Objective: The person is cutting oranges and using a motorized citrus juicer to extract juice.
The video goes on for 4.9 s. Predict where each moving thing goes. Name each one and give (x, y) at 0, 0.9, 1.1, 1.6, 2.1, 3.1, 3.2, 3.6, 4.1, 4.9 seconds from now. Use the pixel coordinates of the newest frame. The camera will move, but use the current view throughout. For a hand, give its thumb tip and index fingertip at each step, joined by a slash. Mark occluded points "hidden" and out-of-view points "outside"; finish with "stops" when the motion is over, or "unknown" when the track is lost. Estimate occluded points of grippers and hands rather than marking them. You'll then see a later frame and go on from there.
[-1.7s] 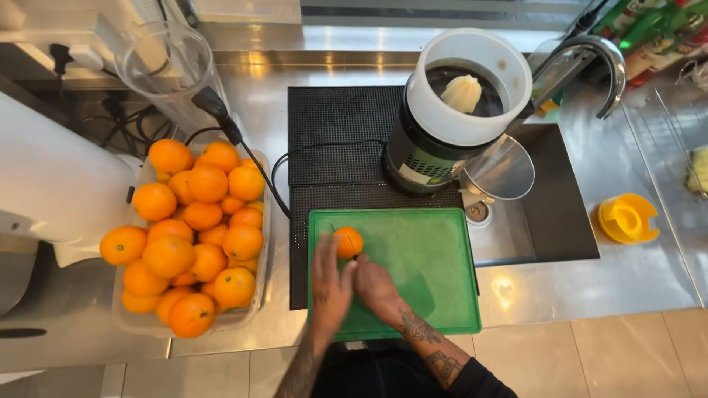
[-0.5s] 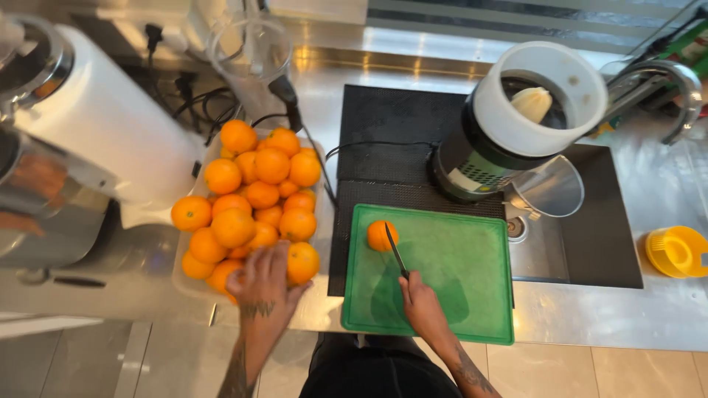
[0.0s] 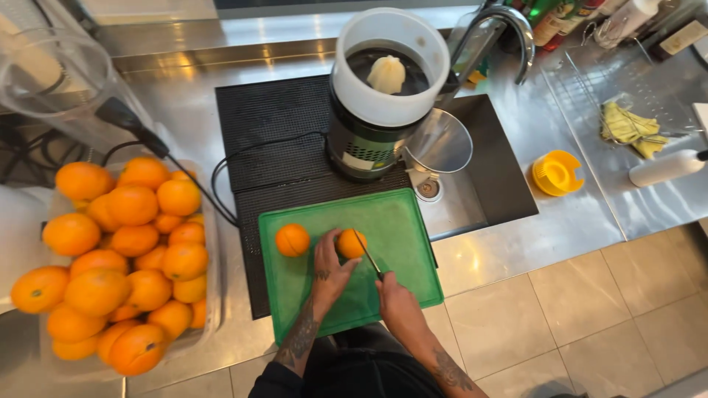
black-handled knife: (371, 260) (369, 266) (362, 253) (360, 247) (340, 259) (307, 282) (319, 286) (317, 285) (302, 248) (287, 242)
orange: (292, 240) (292, 240) (292, 240) (292, 240) (292, 240) (292, 240) (292, 240) (292, 240) (278, 206) (266, 161)
orange: (138, 348) (138, 348) (138, 348) (128, 349) (189, 336) (288, 284) (289, 288) (280, 280) (270, 252) (173, 231)
orange: (185, 261) (185, 261) (185, 261) (185, 261) (185, 261) (185, 261) (185, 261) (185, 261) (191, 263) (217, 264)
left hand: (360, 262)/(341, 231) (354, 255)/(341, 232) (355, 264)/(341, 240) (190, 326)/(157, 307) (220, 351)/(167, 314) (308, 296)/(282, 276) (310, 302)/(287, 280) (303, 292)/(281, 272) (196, 280)/(160, 251) (229, 278)/(183, 257)
right hand: (377, 283)/(387, 286) (380, 284)/(381, 272) (375, 283)/(374, 276) (370, 270)/(377, 270) (353, 284)/(365, 284) (325, 305)/(323, 290) (335, 302)/(338, 302) (338, 307)/(334, 295) (307, 270)/(310, 265) (299, 267)/(310, 266)

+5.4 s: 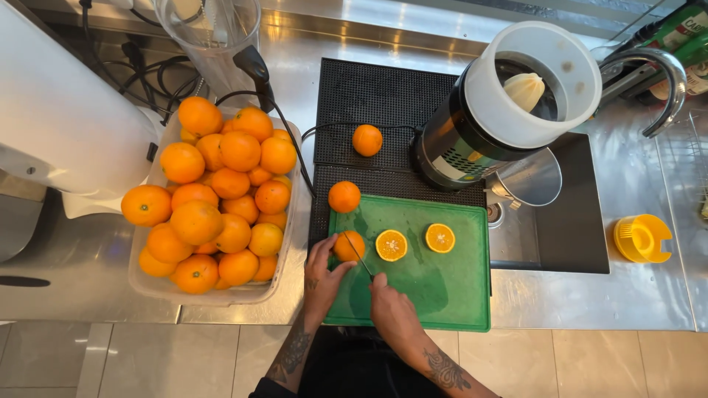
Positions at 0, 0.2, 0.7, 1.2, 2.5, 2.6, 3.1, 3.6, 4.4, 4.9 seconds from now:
black-handled knife: (362, 261) (353, 247) (359, 263) (361, 233) (384, 195) (377, 201) (368, 236) (365, 231) (359, 216) (364, 222)
orange: (348, 245) (349, 246) (351, 242) (359, 215) (358, 190) (347, 176) (375, 165) stops
orange: (196, 222) (196, 222) (196, 222) (200, 223) (346, 240) (346, 232) (357, 226) (352, 216) (357, 217) (358, 211)
left hand: (353, 264)/(334, 233) (355, 265)/(336, 236) (353, 262)/(336, 232) (221, 243)/(175, 204) (356, 255)/(334, 225) (357, 251)/(333, 222) (363, 248)/(347, 211) (354, 237)/(342, 210) (349, 238)/(348, 213) (264, 246)/(263, 225)
right hand: (374, 288)/(378, 290) (370, 279)/(368, 273) (373, 291)/(374, 282) (359, 241)/(367, 242) (391, 209)/(402, 215) (387, 227)/(398, 232) (375, 268)/(385, 272) (371, 259)/(378, 263) (365, 252)/(366, 245) (361, 240)/(370, 234)

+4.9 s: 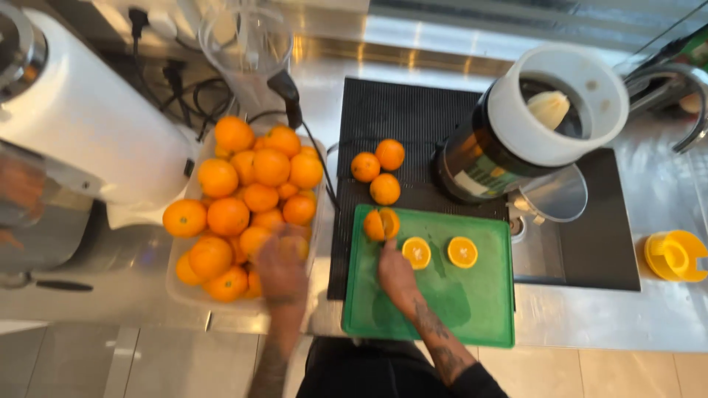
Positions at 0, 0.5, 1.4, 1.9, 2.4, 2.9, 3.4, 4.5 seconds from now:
black-handled knife: (386, 234) (383, 262) (392, 264) (386, 252) (390, 228) (391, 213) (390, 234) (391, 256)
orange: (381, 224) (394, 219) (394, 219) (394, 219) (408, 209) (419, 212) stops
orange: (256, 242) (267, 241) (378, 251) (380, 245) (384, 218) (386, 208) (386, 227) (388, 189)
orange: (270, 167) (270, 167) (270, 167) (270, 167) (270, 167) (274, 168) (321, 220) (382, 239)
left hand: (293, 257)/(292, 237) (283, 260)/(259, 228) (383, 271)/(370, 246) (377, 265)/(371, 241) (342, 233)/(336, 213) (271, 192)/(266, 151) (336, 241)/(300, 210) (377, 250)/(370, 221)
right hand: (383, 252)/(392, 247) (384, 274)/(392, 274) (401, 295)/(406, 294) (391, 279)/(390, 264) (382, 246)/(389, 245) (396, 229)/(399, 233) (403, 249)/(412, 247) (397, 277)/(401, 277)

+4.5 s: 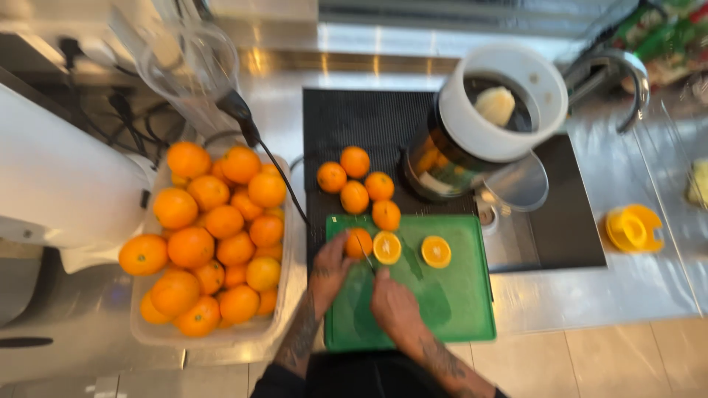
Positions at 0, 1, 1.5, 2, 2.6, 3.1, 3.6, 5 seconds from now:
black-handled knife: (368, 259) (331, 255) (371, 247) (371, 268) (375, 289) (360, 253) (386, 272) (382, 297)
orange: (267, 189) (272, 182) (349, 262) (361, 256) (361, 256) hidden hidden hidden
orange: (241, 164) (241, 164) (241, 164) (241, 164) (241, 164) (242, 162) (329, 252) (366, 266)
left hand: (353, 255)/(344, 226) (281, 200)/(261, 164) (352, 278)/(336, 244) (362, 273)/(349, 246) (361, 267)/(347, 240) (231, 176)/(238, 135) (341, 275)/(308, 237) (359, 281)/(348, 251)
right hand: (376, 279)/(380, 279) (349, 276)/(355, 274) (381, 276)/(391, 279) (381, 292)/(387, 295) (389, 304)/(390, 297) (367, 279)/(374, 271) (393, 302)/(404, 303) (400, 314)/(400, 304)

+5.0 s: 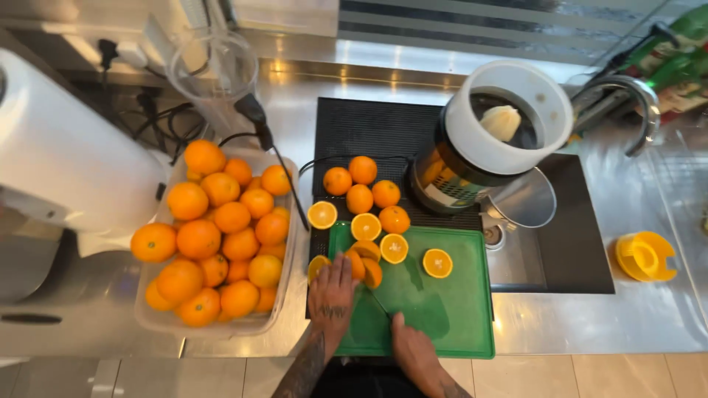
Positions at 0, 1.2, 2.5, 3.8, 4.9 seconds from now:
black-handled knife: (381, 304) (393, 315) (389, 323) (417, 291) (355, 310)
orange: (205, 157) (362, 310) (371, 306) (364, 276) (364, 276)
orange: (198, 239) (198, 239) (198, 239) (206, 239) (349, 312)
left hand: (356, 285)/(347, 254) (378, 327)/(352, 302) (375, 327)/(363, 306) (213, 261)/(196, 227) (354, 331)/(336, 309)
right hand: (397, 322)/(398, 312) (409, 343)/(419, 347) (402, 329)/(401, 324) (430, 322)/(441, 321) (380, 335)/(386, 332)

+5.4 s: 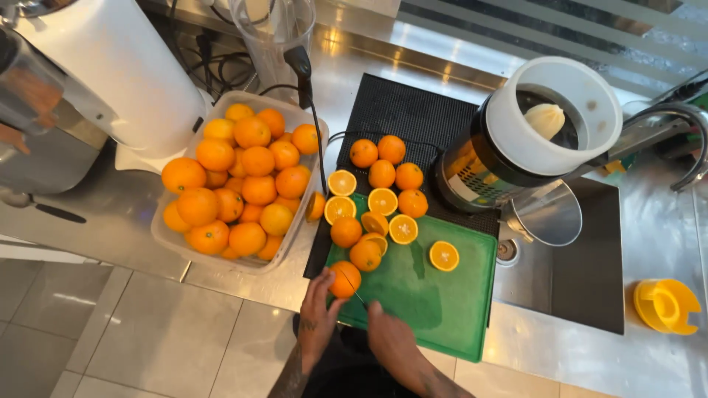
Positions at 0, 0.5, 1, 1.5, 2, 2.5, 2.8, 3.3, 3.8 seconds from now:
black-handled knife: (357, 296) (370, 313) (344, 289) (353, 295) (420, 308) (428, 304) (422, 294) (415, 294) (412, 308)
orange: (344, 280) (331, 252) hidden hidden hidden hidden hidden hidden hidden
orange: (184, 176) (184, 176) (184, 176) (156, 168) (390, 285) (417, 283) (417, 286) (418, 287) hidden
left hand: (344, 300)/(331, 272) (325, 263)/(313, 241) (233, 237)/(226, 214) (186, 183)/(148, 160) (393, 308)/(376, 268) (415, 300)/(407, 269) (414, 303)/(411, 273) (410, 306)/(410, 277) (392, 296)/(378, 255)
right hand: (377, 317)/(377, 310) (389, 343)/(395, 329) (359, 312)/(368, 312) (365, 322)/(377, 323) (422, 340)/(434, 345) (435, 335)/(443, 341) (432, 333)/(436, 334) (420, 332)/(420, 330) (429, 339)/(436, 335)

